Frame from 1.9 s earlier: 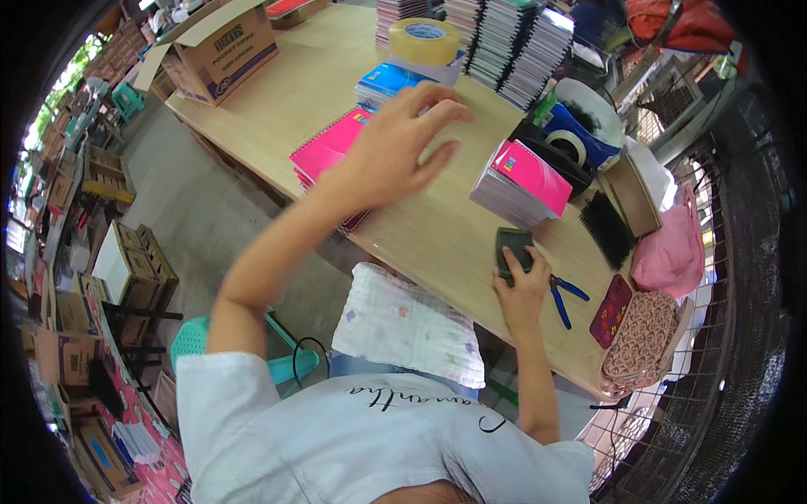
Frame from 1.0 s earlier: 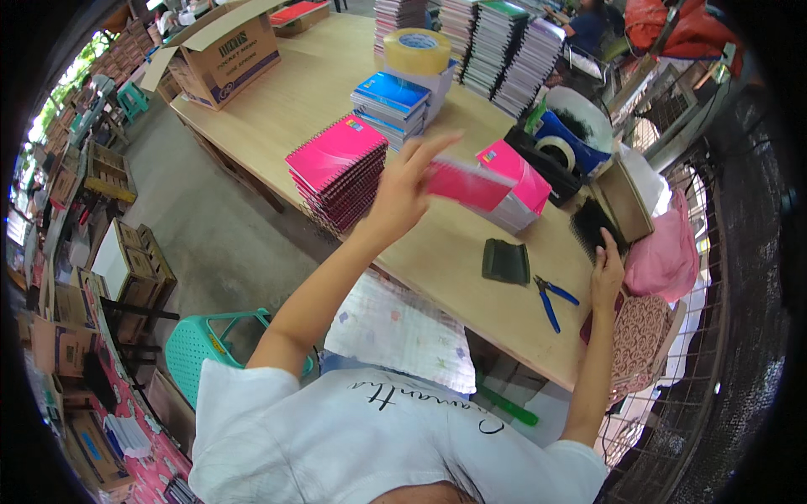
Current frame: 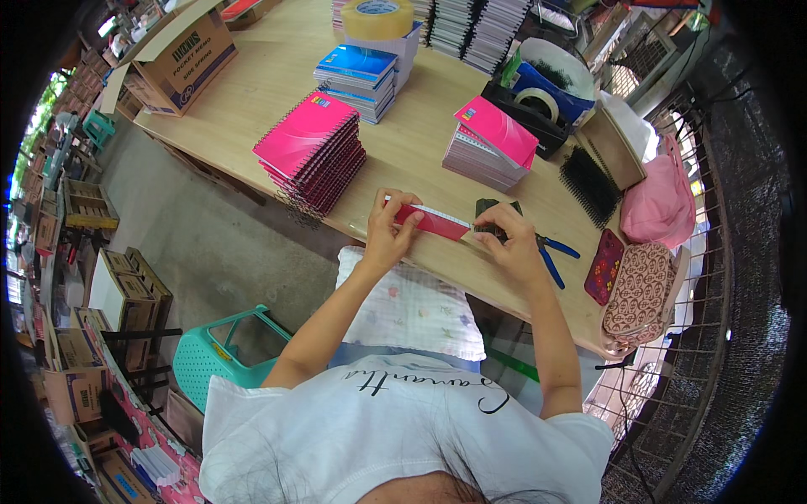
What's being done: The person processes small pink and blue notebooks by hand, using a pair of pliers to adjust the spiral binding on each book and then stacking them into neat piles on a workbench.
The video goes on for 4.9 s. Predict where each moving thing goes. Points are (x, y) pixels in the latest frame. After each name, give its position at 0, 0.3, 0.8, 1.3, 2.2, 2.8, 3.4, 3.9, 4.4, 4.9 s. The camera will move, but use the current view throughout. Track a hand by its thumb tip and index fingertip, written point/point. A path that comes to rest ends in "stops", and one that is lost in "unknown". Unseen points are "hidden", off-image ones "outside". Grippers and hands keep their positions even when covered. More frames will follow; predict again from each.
dark green rubber pad: (492, 214) (492, 214) (498, 222) (499, 240) (490, 214) (464, 211) (474, 214) (474, 214) (474, 214) (494, 220)
blue-handled pliers: (552, 253) (552, 253) (552, 253) (552, 253) (552, 253) (552, 253) (516, 230) (495, 243) (554, 250) (565, 257)
small pink notebook: (432, 222) (434, 223) (428, 229) (446, 240) (453, 238) (460, 242) (450, 248) (455, 246) (293, 124) (304, 133)
black spiral coil: (485, 229) (480, 227) (490, 249) (496, 258) (479, 248) (473, 239) (471, 242) (475, 238) (271, 106) (283, 117)
left hand: (420, 214)/(417, 203) (421, 216)/(419, 205) (435, 234)/(412, 208) (455, 242)/(433, 212) (444, 229)/(431, 203) (438, 224)/(428, 192) (441, 222)/(428, 164) (443, 225)/(432, 164) (252, 128)/(247, 112) (276, 129)/(256, 101)
right hand: (479, 232)/(478, 224) (474, 233)/(478, 224) (522, 230)/(488, 211) (495, 251)/(486, 230) (494, 211)/(480, 214) (466, 212)/(467, 202) (514, 237)/(525, 205) (482, 237)/(485, 217) (552, 248)/(560, 240) (476, 245)/(493, 212)

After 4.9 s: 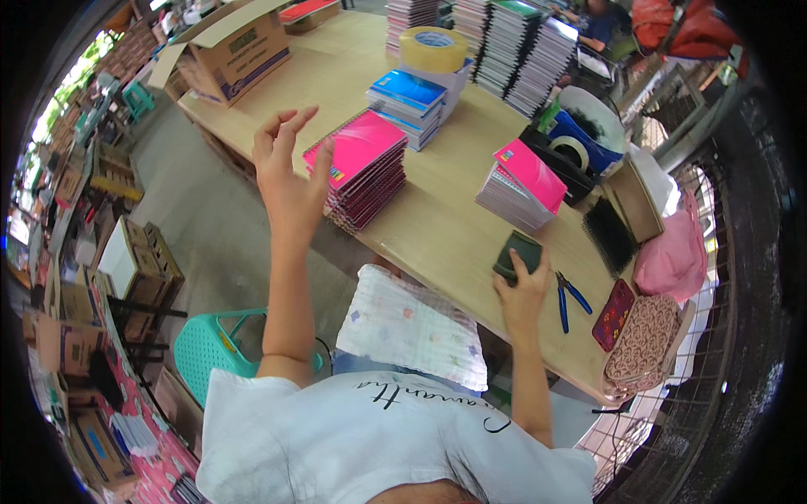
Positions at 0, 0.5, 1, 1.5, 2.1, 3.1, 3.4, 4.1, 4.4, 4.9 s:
dark green rubber pad: (517, 257) (521, 268) (521, 268) (521, 268) (515, 272) (528, 271) (504, 272) (505, 258) (490, 252) (495, 253)
small pink notebook: (531, 174) (513, 162) (457, 260) (457, 266) (456, 266) (477, 275) (485, 279) (489, 281) (491, 280) (480, 272)
black spiral coil: hidden hidden (544, 278) (512, 277) (499, 279) (516, 304) (520, 303) (506, 286) (503, 282) (499, 266)
left hand: (331, 142)/(317, 112) (498, 144)/(488, 134) (430, 250)/(441, 239) (449, 254)/(443, 245) (450, 260)/(442, 247) (478, 277)/(464, 249) (486, 280)/(473, 251) (469, 261)/(466, 242) (471, 262)/(466, 237) (468, 252)/(466, 213)
right hand: (494, 280)/(514, 251) (588, 238)/(593, 233) (530, 275)/(528, 264) (504, 281)/(502, 271) (512, 273)/(521, 254) (540, 260)/(514, 258) (506, 273)/(509, 253) (510, 244)/(497, 246) (498, 243)/(491, 244) (559, 300)/(576, 285)

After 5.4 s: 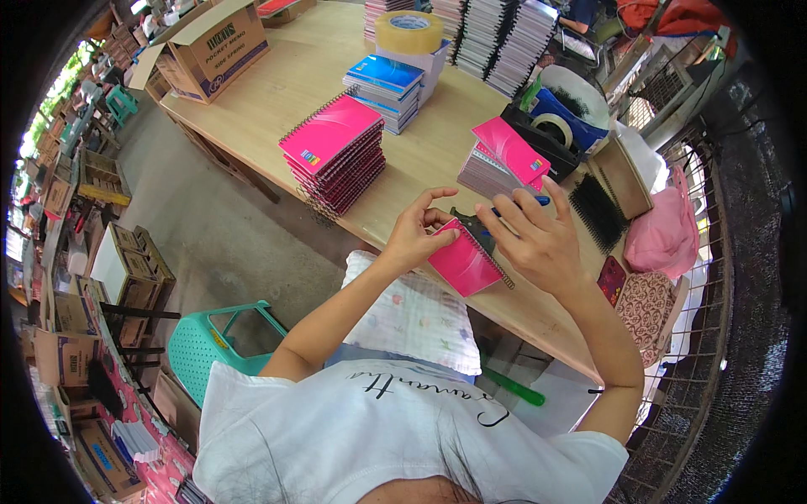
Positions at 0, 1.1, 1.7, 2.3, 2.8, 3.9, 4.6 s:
dark green rubber pad: (479, 232) (467, 234) (491, 240) (491, 240) (496, 240) (540, 230) (540, 230)
blue-handled pliers: (494, 215) (559, 258) stops
small pink notebook: (463, 260) (332, 137) (330, 129) stops
small pink notebook: (512, 150) (512, 150) (512, 163) (503, 159) (526, 148) (462, 243) (462, 245)
black spiral coil: (484, 253) hidden (310, 116) stops
left hand: (457, 235)/(453, 193) (380, 115)/(397, 108) (516, 175)/(545, 186) (518, 176)/(541, 192) (505, 128)/(555, 119) (466, 243)/(458, 226) (463, 242)/(456, 228)
right hand: (503, 229)/(490, 209) (449, 252)/(477, 219) (576, 224)/(582, 219) (576, 221)/(584, 216) (477, 266)/(491, 233) (514, 254)/(511, 243) (507, 259)/(507, 246)

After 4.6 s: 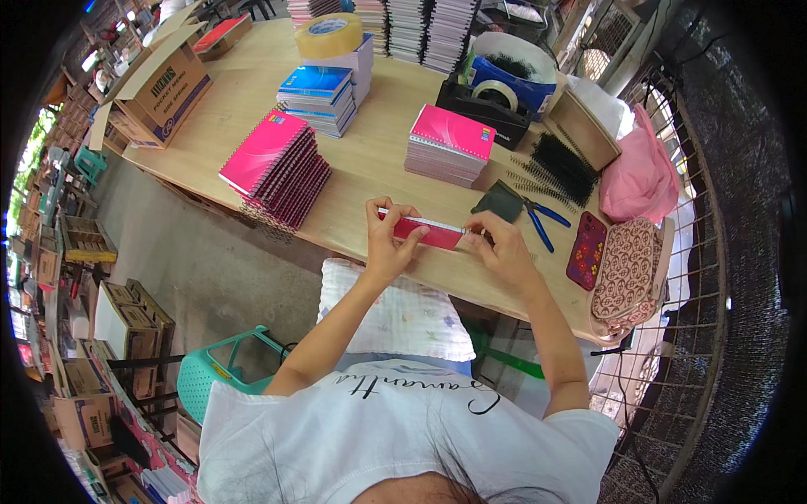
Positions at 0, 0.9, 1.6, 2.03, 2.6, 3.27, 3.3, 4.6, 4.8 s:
dark green rubber pad: (498, 202) (461, 234) (484, 227) (457, 230) (433, 217) (433, 226) (433, 226) (433, 226) (429, 232)
blue-handled pliers: (540, 219) (540, 219) (540, 219) (540, 219) (540, 219) (512, 201) (503, 200) (512, 235) (518, 242)
small pink notebook: (425, 232) (436, 239) (445, 243) (442, 243) (449, 244) (440, 240) (440, 239) (266, 147) (261, 148)
black spiral coil: (477, 236) (484, 265) (488, 261) (469, 254) (464, 239) (458, 229) (458, 228) (244, 137) (242, 138)
left hand: (423, 229)/(413, 217) (443, 243)/(418, 213) (453, 248)/(429, 218) (417, 224)/(411, 209) (420, 228)/(414, 205) (421, 220)/(404, 171) (421, 221)/(404, 172) (235, 164)/(221, 156) (269, 142)/(250, 119)
right hand: (469, 238)/(467, 224) (473, 229)/(473, 226) (479, 218)/(471, 224) (464, 212)/(458, 216) (453, 207)/(453, 200) (512, 210)/(518, 186) (505, 209)/(511, 184) (516, 235)/(528, 219) (444, 245)/(456, 209)

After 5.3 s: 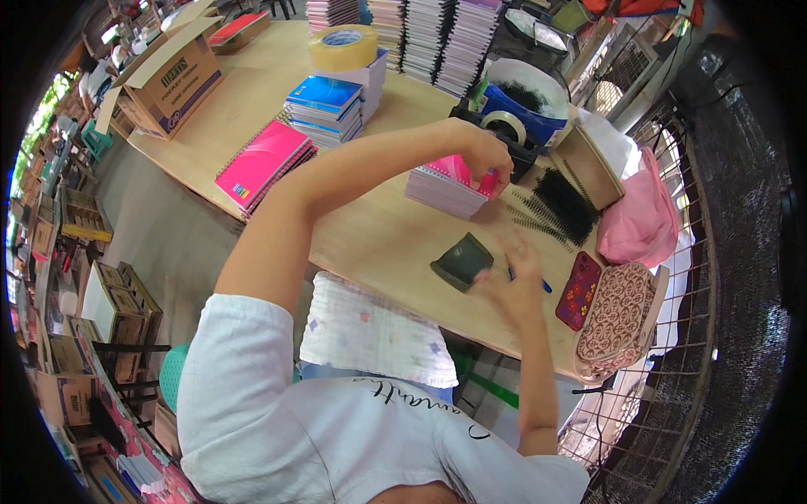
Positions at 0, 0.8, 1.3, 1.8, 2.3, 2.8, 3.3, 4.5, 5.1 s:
dark green rubber pad: (462, 261) (465, 259) (500, 240) (500, 240) (500, 240) (495, 245) (476, 251) (433, 239) (423, 260)
small pink notebook: (462, 173) (431, 200) (417, 248) (418, 251) (419, 252) (419, 254) (430, 261) (433, 273) (416, 273)
black spiral coil: hidden hidden (486, 253) (473, 268) (463, 264) (475, 280) (472, 281) (447, 273) (434, 264)
left hand: (468, 189)/(491, 200) (406, 189)/(444, 161) (412, 250)/(405, 237) (414, 247)/(406, 236) (416, 248)/(407, 237) (426, 258)/(409, 237) (437, 264)/(413, 235) (409, 248)/(402, 216) (399, 245)/(386, 198)
right hand: (484, 271)/(500, 236) (459, 283)/(464, 251) (490, 251)/(484, 243) (463, 271)/(459, 258) (456, 268)/(458, 255) (496, 253)/(503, 230) (484, 257)/(462, 254) (444, 234)/(433, 230) (518, 275)/(534, 252)

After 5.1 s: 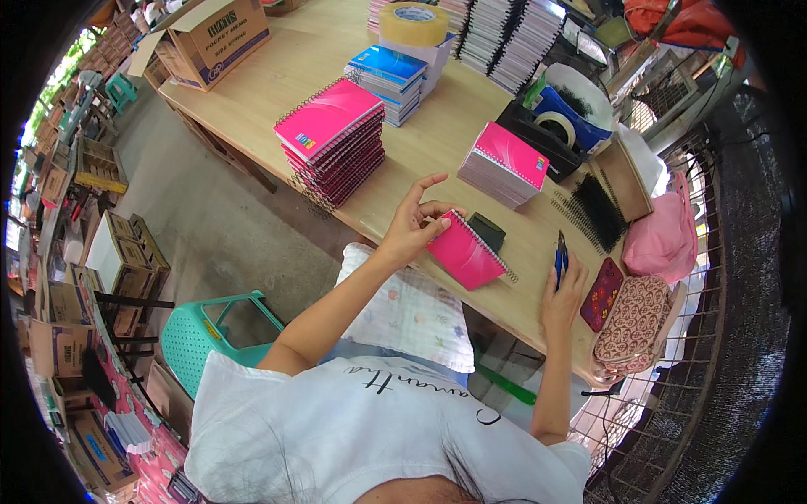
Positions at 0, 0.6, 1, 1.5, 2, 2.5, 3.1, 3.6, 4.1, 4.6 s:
blue-handled pliers: (561, 260) (521, 220) (564, 232) (563, 263) stops
small pink notebook: (465, 252) (468, 260) (436, 207) (331, 122) stops
small pink notebook: (511, 155) (511, 155) (511, 155) (511, 155) (520, 166) (507, 162) (453, 219) (454, 226) stops
black spiral coil: (485, 246) (492, 257) (454, 198) (394, 160) (345, 133) stops
black spiral coil: hidden hidden hidden hidden hidden (579, 210) (554, 249) (513, 243) (511, 242) (509, 237)
left hand: (451, 223)/(443, 175) (462, 227)/(453, 174) (410, 171)/(423, 149) (376, 100)/(387, 103) (523, 176)/(550, 184) (529, 179)/(544, 186) (428, 209)/(450, 193) (452, 223)/(447, 211) stops
right hand: (551, 270)/(569, 250) (514, 237)/(506, 210) (552, 241)/(559, 216) (489, 270)/(502, 244) (567, 226)/(572, 211) (581, 216)/(586, 206) (545, 241)/(545, 224) (506, 243)/(501, 233) stops

